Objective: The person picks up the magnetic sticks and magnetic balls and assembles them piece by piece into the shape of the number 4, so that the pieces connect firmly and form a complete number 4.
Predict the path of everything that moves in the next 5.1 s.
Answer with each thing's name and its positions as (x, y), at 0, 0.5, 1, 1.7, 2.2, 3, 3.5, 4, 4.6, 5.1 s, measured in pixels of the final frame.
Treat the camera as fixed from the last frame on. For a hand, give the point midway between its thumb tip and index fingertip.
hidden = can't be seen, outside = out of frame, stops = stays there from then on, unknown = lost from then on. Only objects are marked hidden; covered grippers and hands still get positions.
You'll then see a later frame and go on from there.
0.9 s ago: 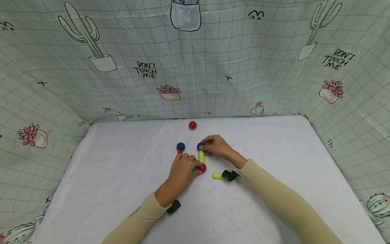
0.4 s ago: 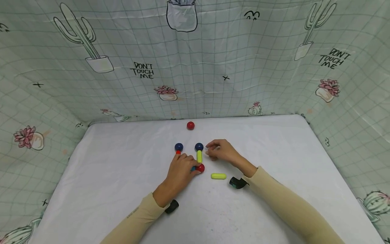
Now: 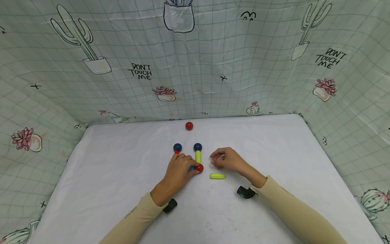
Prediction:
yellow-green magnetic stick: (218, 176) (218, 176) (217, 177) (208, 180) (204, 182) (200, 180) stops
right hand: (213, 160) (217, 167) (216, 176) (208, 179) (204, 180) (202, 179) (201, 179) (205, 173) (208, 145) (201, 131)

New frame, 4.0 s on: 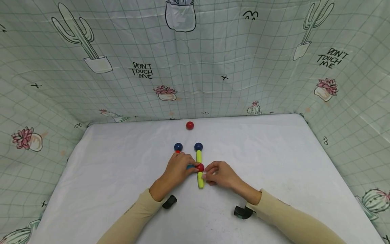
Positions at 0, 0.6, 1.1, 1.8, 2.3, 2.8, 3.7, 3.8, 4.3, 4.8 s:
red magnetic ball: (190, 125) (190, 125) (190, 125) (190, 126) (190, 125) (191, 126) (209, 148) (210, 154) (213, 180) (209, 191)
right hand: (206, 173) (209, 144) (201, 131) (193, 124) (190, 125) (192, 125) (209, 147) (210, 153) (213, 178) (209, 190)

